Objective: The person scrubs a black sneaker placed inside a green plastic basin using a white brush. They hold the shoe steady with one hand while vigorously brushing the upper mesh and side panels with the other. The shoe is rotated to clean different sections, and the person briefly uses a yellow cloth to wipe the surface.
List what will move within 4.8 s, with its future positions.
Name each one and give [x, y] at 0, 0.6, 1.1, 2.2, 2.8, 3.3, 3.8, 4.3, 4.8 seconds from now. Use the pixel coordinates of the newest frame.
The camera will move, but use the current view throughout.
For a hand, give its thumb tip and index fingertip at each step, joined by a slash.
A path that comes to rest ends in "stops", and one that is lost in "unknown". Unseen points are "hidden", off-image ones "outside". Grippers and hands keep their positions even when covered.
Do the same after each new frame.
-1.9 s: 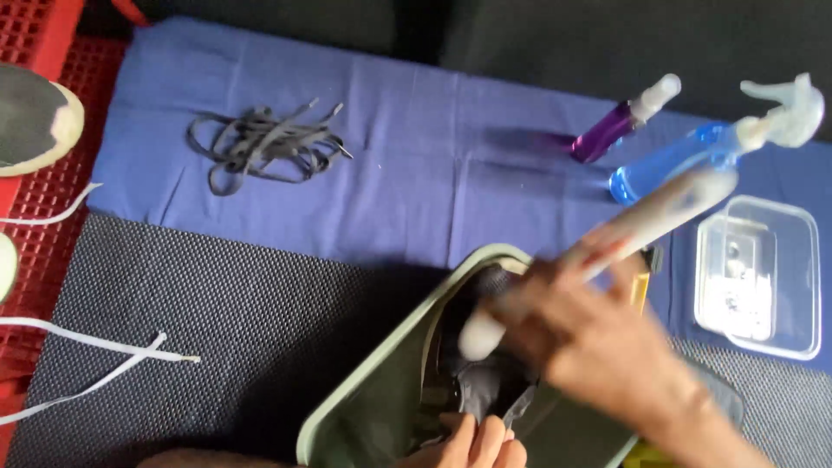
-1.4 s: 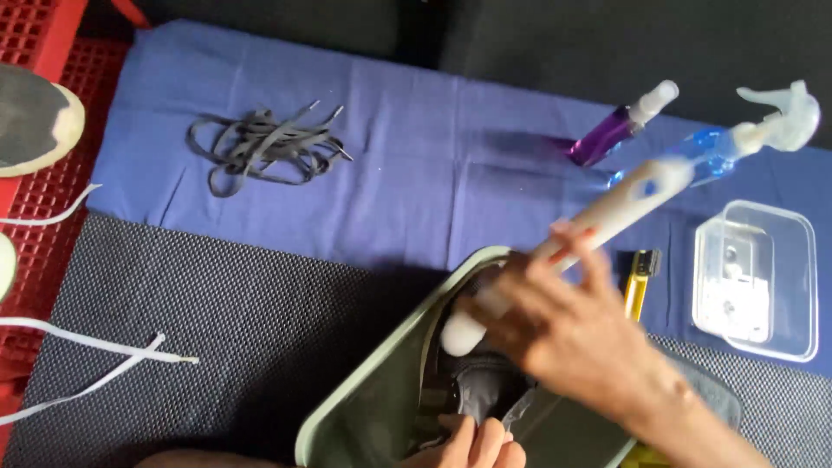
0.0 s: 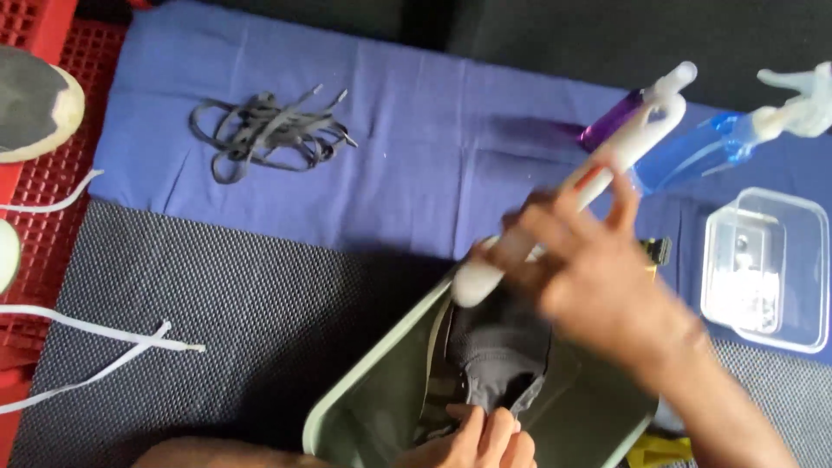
white long-handled brush: [572, 198] [546, 273] [585, 285] [637, 254] [640, 265] [639, 292] [635, 333] [620, 255] [608, 187]
left hand: [522, 437]/[497, 457] [507, 432]/[492, 459] [526, 430]/[496, 451] [525, 439]/[501, 462] [521, 443]/[499, 467] [529, 448]/[506, 466] [527, 453]/[513, 460] [533, 457]/outside [520, 458]/outside
right hand: [522, 251]/[480, 247] [494, 340]/[454, 324] [531, 328]/[482, 328] [573, 308]/[536, 290] [580, 331]/[538, 312] [586, 344]/[543, 324] [581, 367]/[547, 337] [538, 326]/[513, 298] [565, 264]/[499, 251]

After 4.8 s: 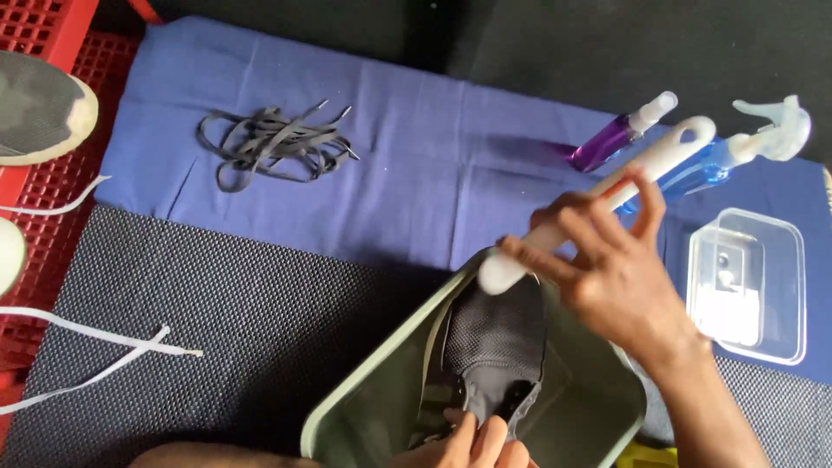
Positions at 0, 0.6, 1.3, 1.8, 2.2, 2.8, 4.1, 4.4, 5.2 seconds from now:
black sneaker: [489, 387] [487, 390] [485, 387] [486, 389] [488, 392] [483, 389] [486, 387] [488, 391] [504, 409]
white long-handled brush: [598, 202] [543, 234] [580, 228] [591, 232] [590, 248] [623, 262] [650, 216] [696, 331] [655, 342]
left hand: [514, 458]/outside [497, 449]/outside [516, 456]/[493, 464] [535, 467]/outside [507, 457]/outside [541, 463]/[496, 463] [534, 465]/[500, 461] [517, 445]/[508, 456] [547, 311]/[523, 267]
right hand: [558, 273]/[496, 260] [500, 284]/[470, 263] [543, 267]/[498, 256] [565, 264]/[520, 254] [561, 283]/[506, 274] [568, 322]/[523, 302] [594, 270]/[540, 242] [695, 323]/[664, 301] [636, 322]/[640, 265]

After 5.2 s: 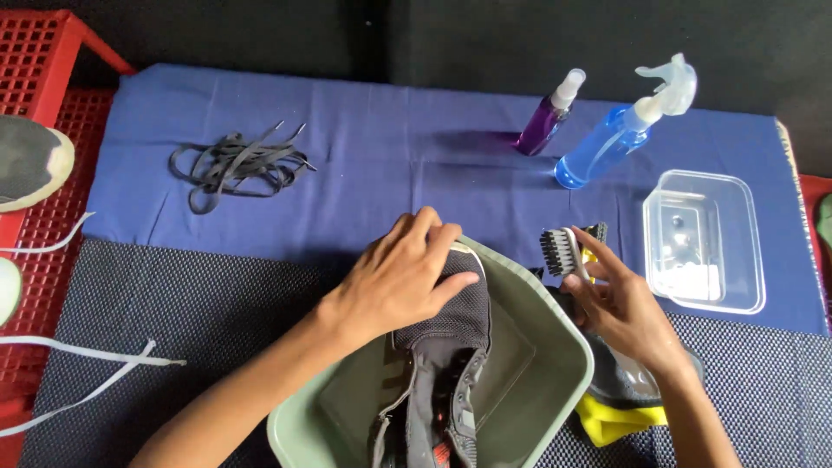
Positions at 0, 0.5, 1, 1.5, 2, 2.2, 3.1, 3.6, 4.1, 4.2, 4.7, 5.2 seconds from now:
black sneaker: [439, 374] [436, 372] [439, 369] [407, 311] [411, 361] [414, 358] [407, 336] [398, 318] [402, 312] [403, 313] [397, 311] [390, 308]
green plastic basin: [432, 377] [428, 375] [430, 373] [408, 310] [389, 360] [400, 354] [398, 320] [387, 303] stops
white long-handled brush: [588, 299] [594, 307] [577, 316] [574, 340] [570, 406] [593, 355] [528, 431] [544, 392] [499, 354] stops
blue trigger spray bottle: [619, 133] [619, 133] [619, 133] [619, 133] [619, 133] [619, 133] [619, 133] [619, 133] [619, 133] [619, 133] [625, 152] [569, 446]
left hand: [474, 281]/[448, 244] [474, 277]/[445, 247] [472, 279]/[456, 248] [508, 310]/[521, 212] [481, 434]/[566, 350] [456, 374]/[481, 282] [395, 179]/[417, 183] [395, 254]/[422, 239] outside/[463, 379] outside/[464, 384] [380, 405]/[461, 384] [376, 417]/[441, 355]
right hand: [565, 282]/[569, 230] [561, 294]/[570, 232] [529, 319]/[550, 244] [525, 323]/[575, 277] [541, 380]/[576, 340] [582, 316]/[585, 301] [490, 417]/[503, 374] [525, 367]/[536, 326] [531, 321]/[580, 240] [578, 243]/[634, 189] [622, 107]/[633, 90] [521, 467]/[499, 418]

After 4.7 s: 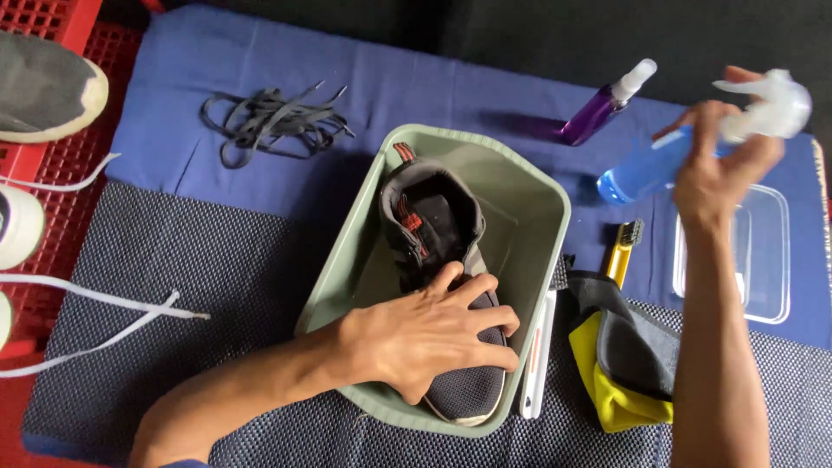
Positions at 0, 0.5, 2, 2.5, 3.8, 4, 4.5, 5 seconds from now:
black sneaker: [445, 283] [438, 280] [442, 277] [449, 277] [464, 283] stops
white long-handled brush: [542, 338] [542, 338] [542, 338] [542, 338] [594, 313] [661, 279] [586, 321] [584, 309]
blue trigger spray bottle: [692, 148] [603, 431] [606, 435] [670, 178] [662, 149] stops
left hand: [422, 374]/[510, 362] [416, 386]/[497, 331] [429, 385]/[486, 337] [435, 344]/[518, 319] [448, 353]/[527, 319] [448, 356]/[520, 318] [444, 338]/[512, 312] [444, 332]/[513, 315]
right hand: [712, 99]/[729, 81] [569, 446]/[539, 398] [589, 433]/[553, 396] [689, 142]/[671, 152] [588, 327]/[596, 298] [664, 290]/[648, 263] [545, 346]/[521, 345] [548, 346]/[521, 346]

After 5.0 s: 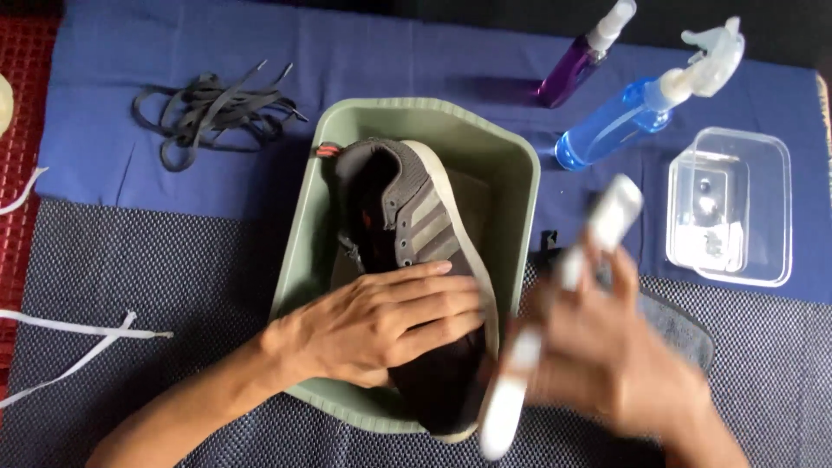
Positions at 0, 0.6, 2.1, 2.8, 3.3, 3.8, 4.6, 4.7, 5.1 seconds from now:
black sneaker: [422, 278] [420, 281] [417, 268] [410, 243] [409, 232] [412, 224] stops
white long-handled brush: [554, 315] [545, 307] [617, 292] [597, 274] [651, 243] [676, 236] [651, 313] [669, 247] [675, 282]
left hand: [407, 341]/[479, 319] [420, 340]/[478, 317] [417, 362]/[502, 289] [433, 342]/[491, 253] [452, 335]/[491, 235] [454, 329]/[491, 231] [459, 333]/[490, 230] [462, 329]/[489, 229] [466, 334]/[491, 227]
right hand: [520, 352]/[488, 358] [523, 309]/[510, 317] [537, 324]/[542, 334] [541, 317]/[525, 319] [543, 304]/[545, 297] [556, 298]/[555, 301] [529, 331]/[523, 326] [544, 321]/[540, 311] [559, 327]/[521, 315]

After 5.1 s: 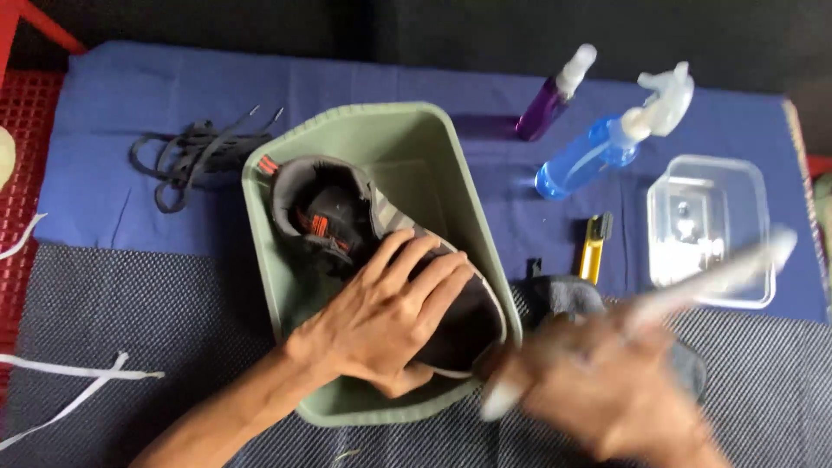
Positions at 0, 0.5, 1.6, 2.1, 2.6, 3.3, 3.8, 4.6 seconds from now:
white long-handled brush: [637, 320] [627, 305] [629, 348] [632, 304] [628, 265] [606, 270] [598, 303] [622, 334]
left hand: [447, 373]/[466, 267] [449, 375]/[465, 269] [437, 367]/[465, 266] [439, 369]/[467, 267] [440, 364]/[467, 263] [436, 364]/[464, 263] stops
right hand: [536, 364]/[497, 354] [510, 362]/[490, 365] [528, 378]/[487, 371] [496, 363]/[501, 357] [518, 346]/[523, 347] [519, 349]/[502, 347] [506, 353]/[491, 360] [495, 371]/[480, 376]

